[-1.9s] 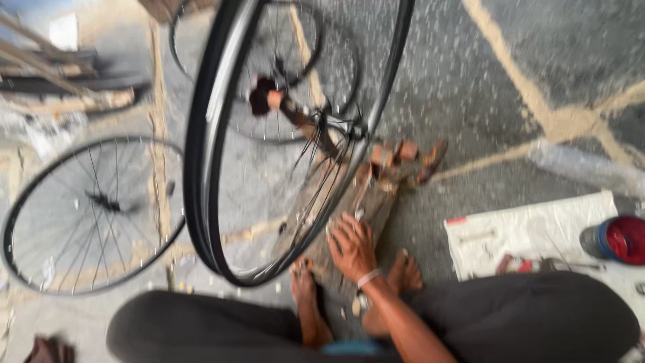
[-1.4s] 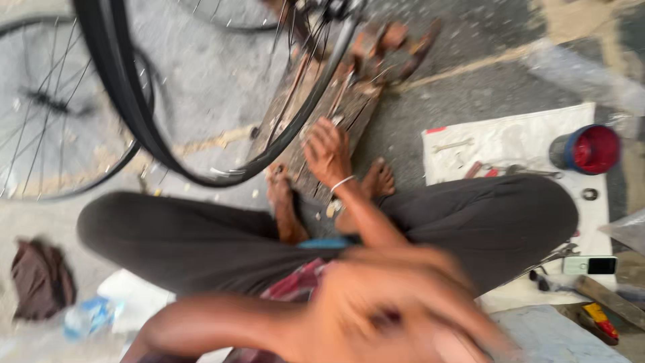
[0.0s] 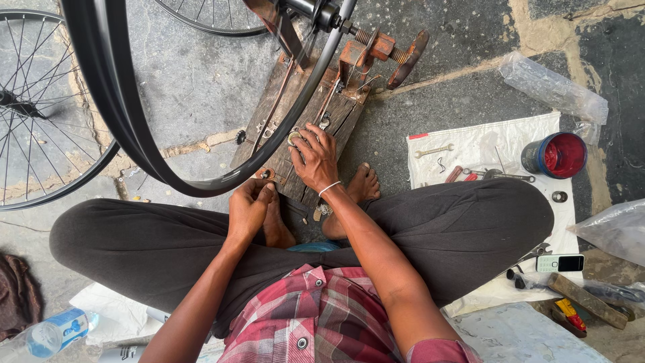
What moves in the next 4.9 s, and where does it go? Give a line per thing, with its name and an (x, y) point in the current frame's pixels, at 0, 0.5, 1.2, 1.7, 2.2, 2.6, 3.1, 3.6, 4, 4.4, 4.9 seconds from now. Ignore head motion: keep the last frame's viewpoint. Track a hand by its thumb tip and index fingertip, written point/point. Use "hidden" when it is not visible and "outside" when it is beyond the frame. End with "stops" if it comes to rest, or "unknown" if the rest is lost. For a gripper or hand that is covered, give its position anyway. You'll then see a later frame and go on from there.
black spoked bicycle wheel: (222, 61) (219, 64) (219, 71) (221, 74) (242, 71) (239, 42) (231, 33) (242, 26) (236, 17) (267, 39) (273, 70)
round metal spoke key: (294, 138) (296, 137) (297, 137) (299, 137) (300, 139) (245, 154) hidden hidden hidden hidden hidden
left hand: (270, 185)/(269, 185) (265, 177)/(248, 162) (140, 159)/(127, 141) (174, 147)/(166, 139) (260, 172)/(251, 160) (223, 186)/(190, 157) (197, 131)/(155, 75) (191, 117)/(155, 63) (180, 95)/(154, 42) (208, 7)/outside (203, 173)/(215, 165)
right hand: (292, 149)/(294, 140) (293, 148)/(295, 140) (293, 150)/(295, 141) (296, 148)/(298, 138) (298, 150)/(300, 141) (254, 167)/(250, 147) (150, 120)/(164, 57) (166, 97)/(209, 53) (179, 89)/(186, 35) (246, 5)/(252, 6) (367, 180)/(366, 180)

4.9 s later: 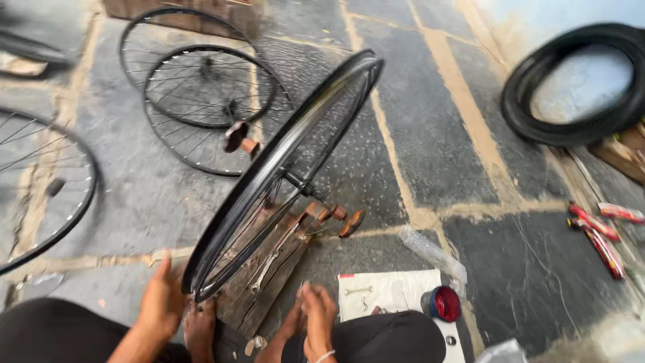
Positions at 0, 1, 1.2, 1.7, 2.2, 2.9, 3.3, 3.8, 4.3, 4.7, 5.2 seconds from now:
black spoked bicycle wheel: (287, 179) (343, 145) (343, 145) (343, 145) (343, 145) (343, 145) (342, 144) (344, 146) (330, 148) (329, 149) (343, 144)
round metal spoke key: hidden (288, 280) (289, 279) (289, 279) (282, 271) (230, 275) (219, 280) (225, 276) (210, 280) (216, 275) (226, 272)
left hand: (174, 239)/(186, 235) (261, 216)/(244, 224) (261, 217)/(241, 227) (260, 215)/(242, 225) (260, 217)/(245, 225) (258, 218)/(242, 225) stops
right hand: (308, 281)/(305, 280) (292, 278)/(291, 280) (292, 277)/(290, 279) (292, 277)/(290, 279) (281, 275)/(281, 275) (217, 275)/(224, 264) (205, 267)/(212, 260) (213, 262)/(218, 260) (191, 273)/(210, 283) (196, 262)/(214, 280) (218, 260)/(221, 255)

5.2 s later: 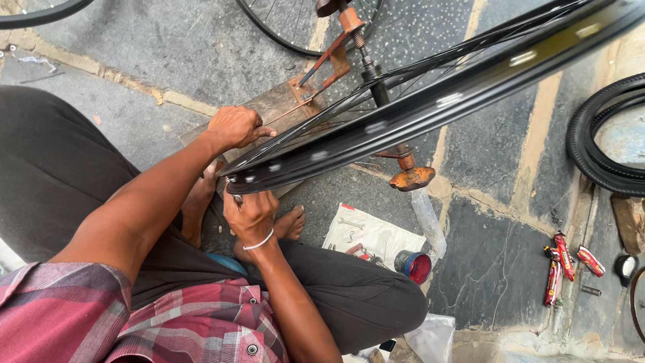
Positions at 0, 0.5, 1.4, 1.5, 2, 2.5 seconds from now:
black spoked bicycle wheel: (408, 99) (373, 88) (407, 106) (397, 101) (395, 102) (384, 97)
round metal spoke key: (237, 199) (255, 210) hidden hidden hidden (426, 191)
left hand: (276, 134)/(251, 133) (269, 126)/(251, 125) (349, 188)/(340, 156) (353, 179)/(344, 153) (383, 174)/(365, 172) (438, 177)/(422, 164)
right hand: (230, 181)/(237, 177) (246, 212)/(254, 213) (369, 210)/(399, 193) (374, 206)/(402, 189) (388, 193)/(421, 188) (412, 198)/(443, 172)

